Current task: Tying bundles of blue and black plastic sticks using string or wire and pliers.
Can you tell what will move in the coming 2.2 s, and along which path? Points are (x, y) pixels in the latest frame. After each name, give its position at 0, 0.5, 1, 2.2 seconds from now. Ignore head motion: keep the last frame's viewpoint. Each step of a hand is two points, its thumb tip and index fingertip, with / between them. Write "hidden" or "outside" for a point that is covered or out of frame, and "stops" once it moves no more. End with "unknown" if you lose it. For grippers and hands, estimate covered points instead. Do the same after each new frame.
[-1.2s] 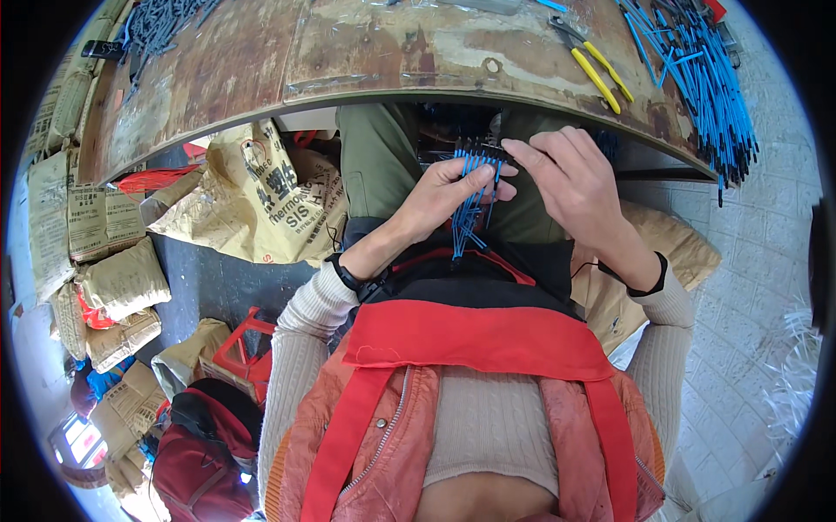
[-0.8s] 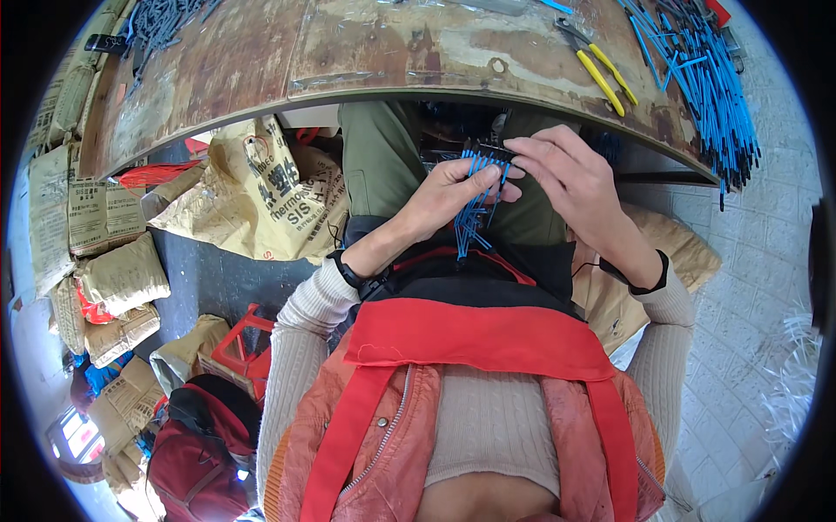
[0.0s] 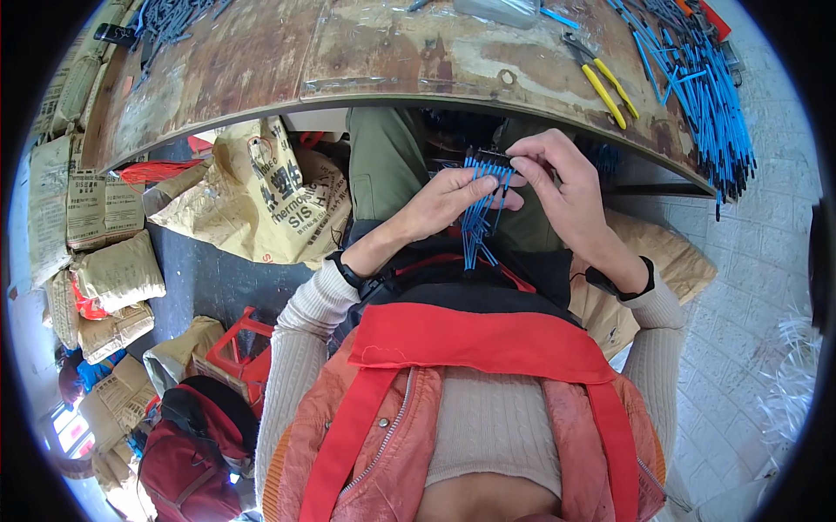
bundle of blue and black plastic sticks: (482, 200) (480, 155) (490, 149) (477, 94)
left hand: (492, 177)/(517, 177) (506, 147)/(518, 138) (527, 137)/(544, 129) (502, 94)/(521, 84)
right hand: (523, 162)/(519, 150) (529, 33)/(528, 16) outside (562, 73)/(537, 28)

